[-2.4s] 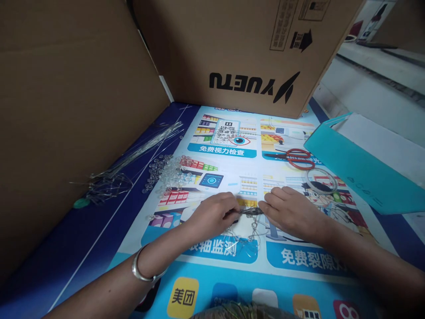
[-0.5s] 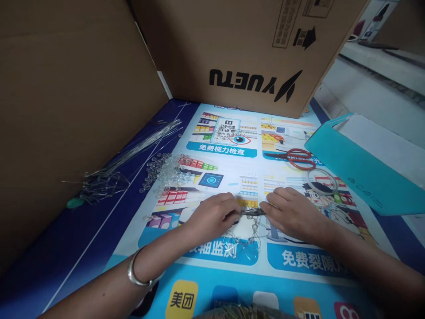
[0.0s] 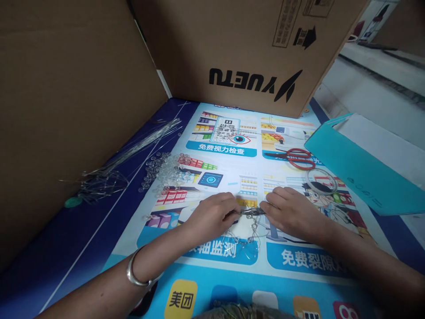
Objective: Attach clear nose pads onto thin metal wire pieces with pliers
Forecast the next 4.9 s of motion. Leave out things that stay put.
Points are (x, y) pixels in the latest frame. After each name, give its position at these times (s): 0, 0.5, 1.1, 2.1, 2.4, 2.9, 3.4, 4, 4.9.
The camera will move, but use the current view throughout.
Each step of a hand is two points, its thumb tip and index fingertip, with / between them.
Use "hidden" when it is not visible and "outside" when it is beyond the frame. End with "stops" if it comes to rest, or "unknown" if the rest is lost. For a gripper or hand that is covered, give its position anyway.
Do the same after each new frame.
yellow-handled pliers: (260, 211) (260, 212) (260, 212) (275, 222) (277, 225) (275, 227) (274, 228) (276, 225) (291, 212)
thin metal wire piece with clear nose pads: (242, 212) (243, 212) (242, 212) (242, 216) (242, 217) (246, 220) (257, 220) (252, 214) (257, 217)
left hand: (235, 212)/(239, 216) (236, 212)/(239, 215) (235, 212)/(238, 215) (236, 217)/(239, 216) (236, 218)/(239, 217) (240, 224)/(245, 221) (254, 224)/(255, 227) (245, 213)/(249, 214) (248, 216)/(257, 213)
right hand: (267, 213)/(264, 209) (267, 214)/(265, 211) (267, 215)/(266, 212) (287, 233)/(283, 225) (287, 237)/(280, 226) (287, 236)/(280, 226) (286, 238)/(280, 226) (287, 233)/(281, 222) (265, 252)/(257, 232)

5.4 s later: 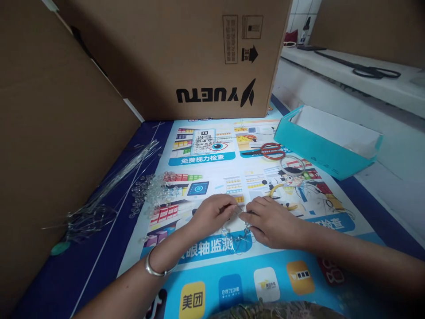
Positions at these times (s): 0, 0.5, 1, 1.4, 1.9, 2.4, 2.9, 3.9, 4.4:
thin metal wire piece with clear nose pads: (240, 209) (239, 207) (240, 208) (239, 208) (240, 208) (238, 209) (239, 208) (236, 208) (231, 207)
left hand: (235, 206)/(238, 210) (236, 206)/(237, 210) (236, 208)/(237, 212) (236, 207)/(236, 211) (236, 209)/(237, 213) (235, 208)/(232, 213) (237, 210)/(233, 213) (234, 209)/(233, 211) (230, 205)/(229, 209)
right hand: (252, 228)/(242, 218) (248, 224)/(240, 216) (248, 223)/(242, 217) (249, 225)/(240, 217) (249, 224)/(239, 216) (247, 221)/(239, 219) (248, 223)/(239, 219) (247, 220)/(237, 216) (250, 222)/(235, 214)

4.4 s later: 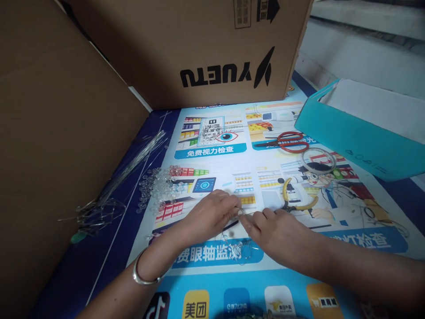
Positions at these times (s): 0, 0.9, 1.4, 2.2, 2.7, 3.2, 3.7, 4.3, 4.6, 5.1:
thin metal wire piece with clear nose pads: (240, 212) (235, 213) (235, 206) (235, 204) (236, 205) (237, 206) (236, 207) (234, 203) stops
left hand: (238, 210)/(237, 214) (228, 221)/(236, 220) (232, 220)/(235, 221) (233, 215)/(234, 219) (234, 212)/(233, 219) (231, 210)/(236, 209) (229, 211)/(231, 211) stops
right hand: (262, 231)/(244, 218) (243, 217)/(244, 214) (242, 215)/(243, 212) (243, 213)/(244, 211) (244, 214)/(245, 212) (243, 210)/(246, 212) (243, 210)/(244, 201) (244, 208)/(242, 193) (246, 209)/(246, 204) (244, 209)/(239, 194)

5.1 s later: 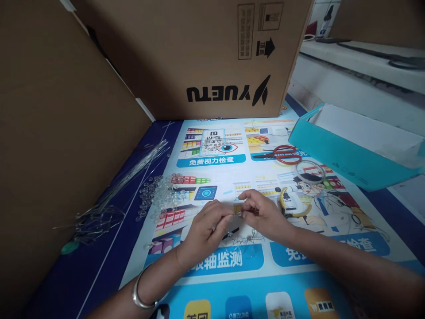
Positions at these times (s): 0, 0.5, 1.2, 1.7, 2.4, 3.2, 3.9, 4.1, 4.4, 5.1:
left hand: (230, 218)/(236, 218) (231, 218)/(236, 220) (232, 217)/(238, 215) (234, 219)/(235, 221) (235, 223)/(240, 221) (235, 218)/(235, 223) (231, 220)/(234, 223) (231, 226)/(242, 223) (226, 224)/(237, 216) (233, 225)/(232, 232)
right hand: (245, 215)/(240, 201) (246, 216)/(238, 201) (245, 217)/(240, 208) (245, 219)/(240, 209) (245, 219)/(242, 209) (246, 220)/(242, 213) (246, 219)/(245, 214) (246, 218)/(245, 213) (247, 218)/(246, 212) (246, 222)/(244, 217)

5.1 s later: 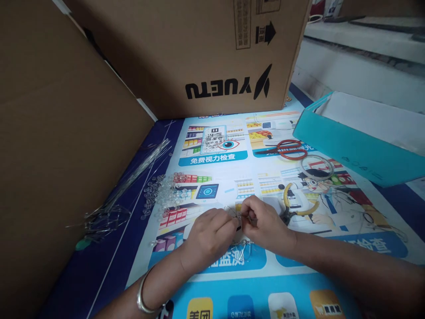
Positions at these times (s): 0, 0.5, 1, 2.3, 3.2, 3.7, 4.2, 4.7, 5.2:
yellow-handled pliers: (291, 205) (291, 205) (291, 205) (288, 203) (265, 221) (260, 221) (257, 219) stops
left hand: (234, 224)/(233, 231) (230, 218)/(231, 222) (229, 214)/(232, 215) (235, 218)/(239, 214) (235, 219)/(237, 218) (233, 217)/(235, 218) (236, 219)/(236, 220) (234, 221)/(235, 222) (235, 222)/(237, 224)
right hand: (248, 221)/(245, 216) (247, 216)/(245, 213) (248, 216)/(241, 213) (301, 209)/(285, 196) (273, 235)/(266, 223) (269, 232)/(262, 219) (266, 227)/(258, 216) stops

